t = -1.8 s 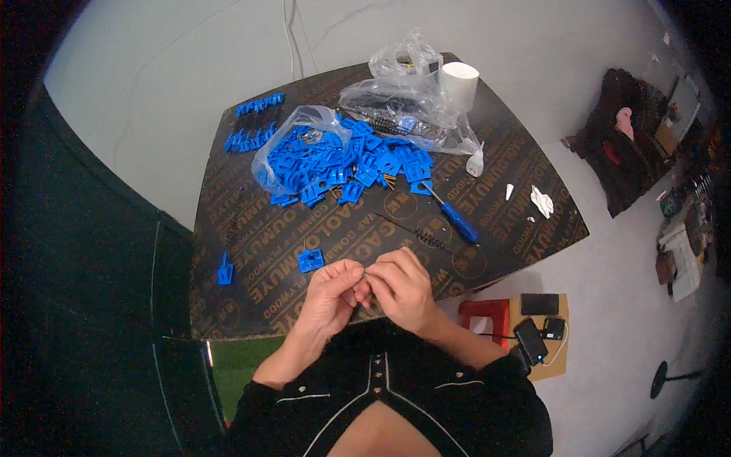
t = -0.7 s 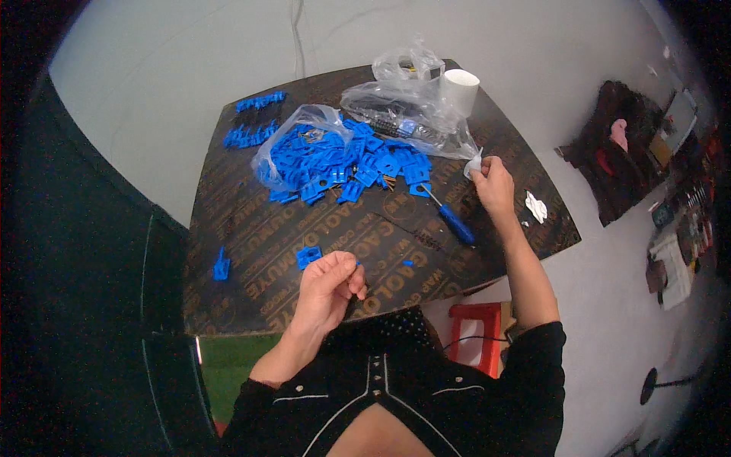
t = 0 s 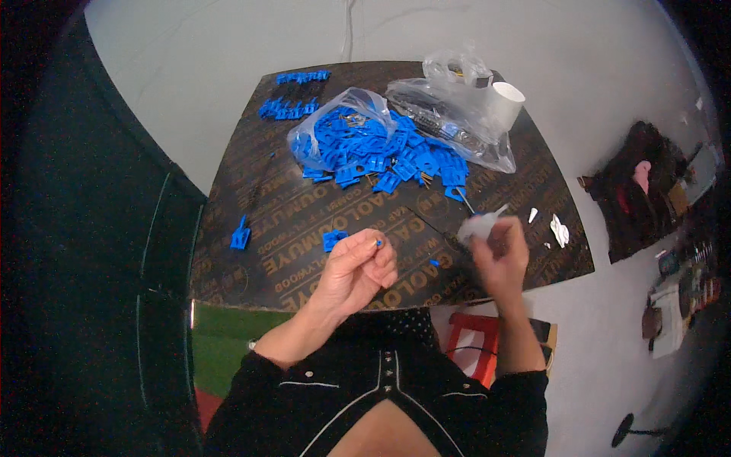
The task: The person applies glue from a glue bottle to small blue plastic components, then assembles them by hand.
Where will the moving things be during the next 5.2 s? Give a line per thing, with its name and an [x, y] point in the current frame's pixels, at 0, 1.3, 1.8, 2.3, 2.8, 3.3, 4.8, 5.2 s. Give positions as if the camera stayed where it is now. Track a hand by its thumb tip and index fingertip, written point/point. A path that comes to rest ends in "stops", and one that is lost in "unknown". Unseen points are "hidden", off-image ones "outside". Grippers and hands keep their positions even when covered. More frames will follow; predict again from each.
white glue bottle: [477, 228] [417, 274] [417, 273] [417, 274] [418, 273] hidden [421, 270] [421, 270]
right hand: [470, 237]/[483, 227] [420, 282]/[425, 262] stops

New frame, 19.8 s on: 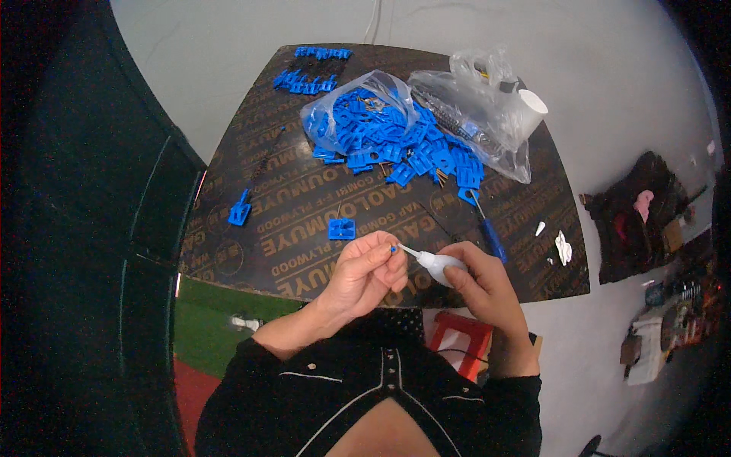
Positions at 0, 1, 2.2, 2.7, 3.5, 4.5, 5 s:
white glue bottle: [441, 267] [438, 268] [435, 254] stops
tiny blue plastic cap: [393, 249] [391, 244] [383, 237] stops
left hand: [383, 245]/[396, 246] [382, 242]/[393, 247] [373, 233]/[379, 246] [373, 230]/[379, 241] [373, 231]/[380, 239] stops
right hand: [448, 272]/[444, 257] [443, 274]/[439, 259] [451, 247]/[431, 241] [445, 248]/[433, 241] stops

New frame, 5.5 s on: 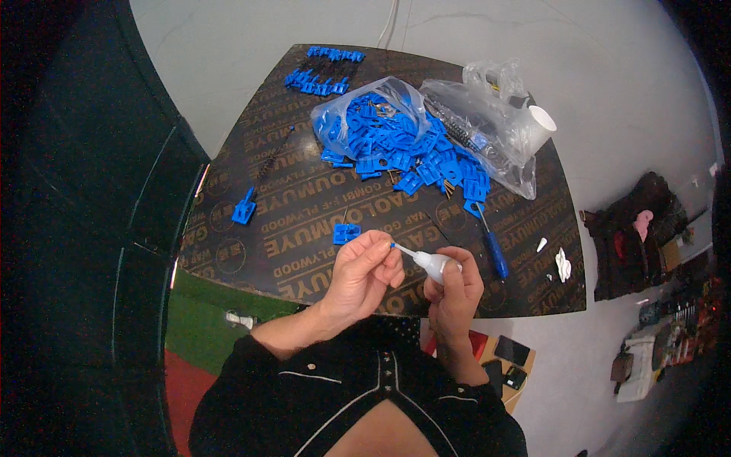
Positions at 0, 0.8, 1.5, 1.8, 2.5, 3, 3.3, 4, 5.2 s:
right hand: [450, 260]/[441, 252] [451, 260]/[446, 251] [452, 261]/[449, 253] [452, 258]/[450, 251] [452, 256]/[454, 246] [451, 256]/[456, 245] [453, 258]/[455, 246] [458, 259]/[449, 253] [463, 258]/[452, 253]

